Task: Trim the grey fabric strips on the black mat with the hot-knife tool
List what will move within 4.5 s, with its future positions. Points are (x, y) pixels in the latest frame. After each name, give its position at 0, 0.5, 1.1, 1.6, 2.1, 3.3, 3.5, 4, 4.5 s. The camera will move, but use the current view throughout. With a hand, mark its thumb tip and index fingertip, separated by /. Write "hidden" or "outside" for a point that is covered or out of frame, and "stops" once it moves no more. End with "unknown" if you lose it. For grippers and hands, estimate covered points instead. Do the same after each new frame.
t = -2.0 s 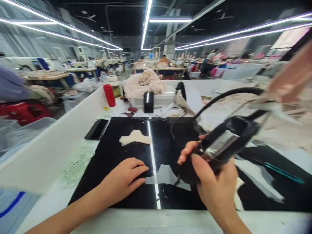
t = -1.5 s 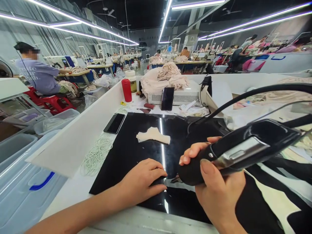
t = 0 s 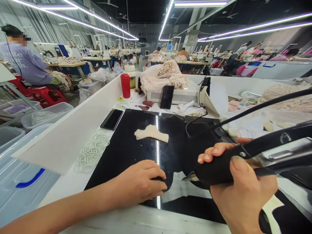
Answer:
black hot-knife tool: (256, 158) (254, 154) (239, 146) (250, 157) (244, 157) (235, 176) (234, 171) (271, 164) (259, 158)
sheer grey fabric piece: (179, 187) (184, 187) (184, 186) (182, 188) (180, 189) (171, 190) (171, 191) (173, 181) (171, 183)
left hand: (166, 193)/(166, 190) (173, 199)/(178, 179) (173, 203)/(175, 187) (172, 207)/(179, 181) (171, 214)/(183, 177) (169, 213)/(181, 179) (169, 212)/(180, 181) (157, 170)/(157, 171) (175, 205)/(178, 176)
right hand: (224, 151)/(238, 142) (219, 149)/(233, 140) (208, 144)/(221, 138) (222, 154)/(232, 144) (214, 156)/(225, 144) (207, 176)/(213, 158) (206, 171)/(213, 154) (237, 161)/(250, 148) (221, 157)/(232, 146)

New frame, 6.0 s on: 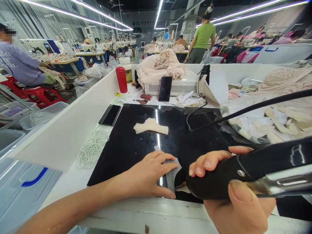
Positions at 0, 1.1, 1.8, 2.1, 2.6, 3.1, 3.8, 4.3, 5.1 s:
black hot-knife tool: (256, 173) (266, 157) (269, 154) (264, 168) (258, 177) (295, 161) (293, 154) (299, 151) (297, 136)
sheer grey fabric piece: (172, 173) (177, 177) (180, 175) (181, 174) (178, 175) (180, 175) (180, 175) (180, 174) (175, 173)
left hand: (176, 199)/(183, 169) (173, 183)/(180, 179) (174, 188)/(183, 180) (173, 197)/(183, 182) (171, 198)/(184, 182) (180, 198)/(185, 181) (180, 200)/(187, 181) (179, 196)/(187, 179) (167, 167)/(169, 168)
right hand: (232, 175)/(234, 151) (229, 158)/(240, 141) (231, 154)/(244, 141) (230, 166)/(239, 146) (229, 179)/(233, 154) (260, 153)/(275, 141) (246, 150)/(264, 140) (251, 145)/(271, 137) (216, 161)/(213, 153)

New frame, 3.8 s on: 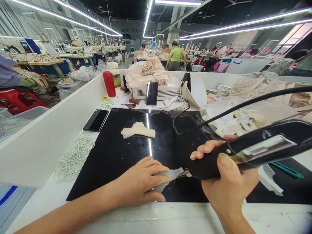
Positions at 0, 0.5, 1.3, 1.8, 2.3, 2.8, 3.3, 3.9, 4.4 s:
black hot-knife tool: (246, 150) (251, 147) (249, 135) stops
sheer grey fabric piece: (166, 177) (166, 176) (162, 176) (150, 158) (138, 129) stops
left hand: (166, 203)/(172, 182) (166, 199)/(172, 180) (154, 170)/(156, 171) (145, 153)/(147, 147) (136, 123)/(139, 115) (133, 127)/(138, 121) (158, 156)/(164, 155) (215, 189)/(218, 186) (223, 196)/(221, 186)
right hand: (214, 148)/(228, 139) (219, 144)/(233, 136) (194, 161)/(192, 153) (159, 153)/(159, 159) (146, 126)/(144, 128) (145, 145)/(140, 145) (230, 185)/(222, 183) (237, 186)/(225, 183) (252, 173)/(242, 174)

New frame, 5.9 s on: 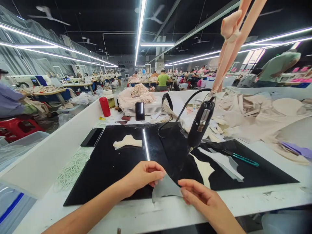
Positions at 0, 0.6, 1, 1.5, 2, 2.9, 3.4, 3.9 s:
sheer grey fabric piece: (166, 188) (152, 185) (155, 190) (151, 178) (156, 173) (155, 172) (156, 173) hidden
sheer grey fabric piece: (224, 161) (224, 161) (224, 161) (224, 161) (224, 161) (234, 155) (241, 159) (151, 178)
left hand: (168, 175)/(165, 177) (149, 174)/(147, 175) (159, 178)/(154, 180) (151, 175)/(151, 178) (148, 175)/(151, 178) (147, 174)/(151, 176) (146, 172)/(151, 175) (153, 180)/(154, 183)
right hand: (182, 187)/(178, 185) (167, 190)/(166, 196) (166, 181)/(160, 179) (162, 179)/(159, 182) (215, 161)/(213, 163) (233, 152)/(235, 153) (242, 149)/(239, 153) unknown

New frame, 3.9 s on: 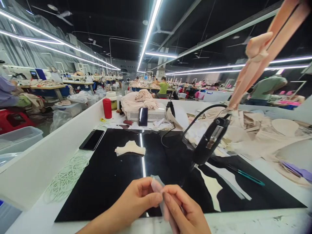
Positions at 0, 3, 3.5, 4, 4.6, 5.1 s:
sheer grey fabric piece: hidden (161, 186) (161, 186) (161, 186) (161, 186) (155, 183)
sheer grey fabric piece: (161, 194) (167, 191) (171, 214) (166, 204) (161, 186) (156, 185)
left hand: (165, 197)/(163, 199) (154, 178)/(148, 183) (162, 197)/(153, 201) (165, 191)/(162, 192) (158, 186)/(158, 188) (151, 184)/(149, 190)

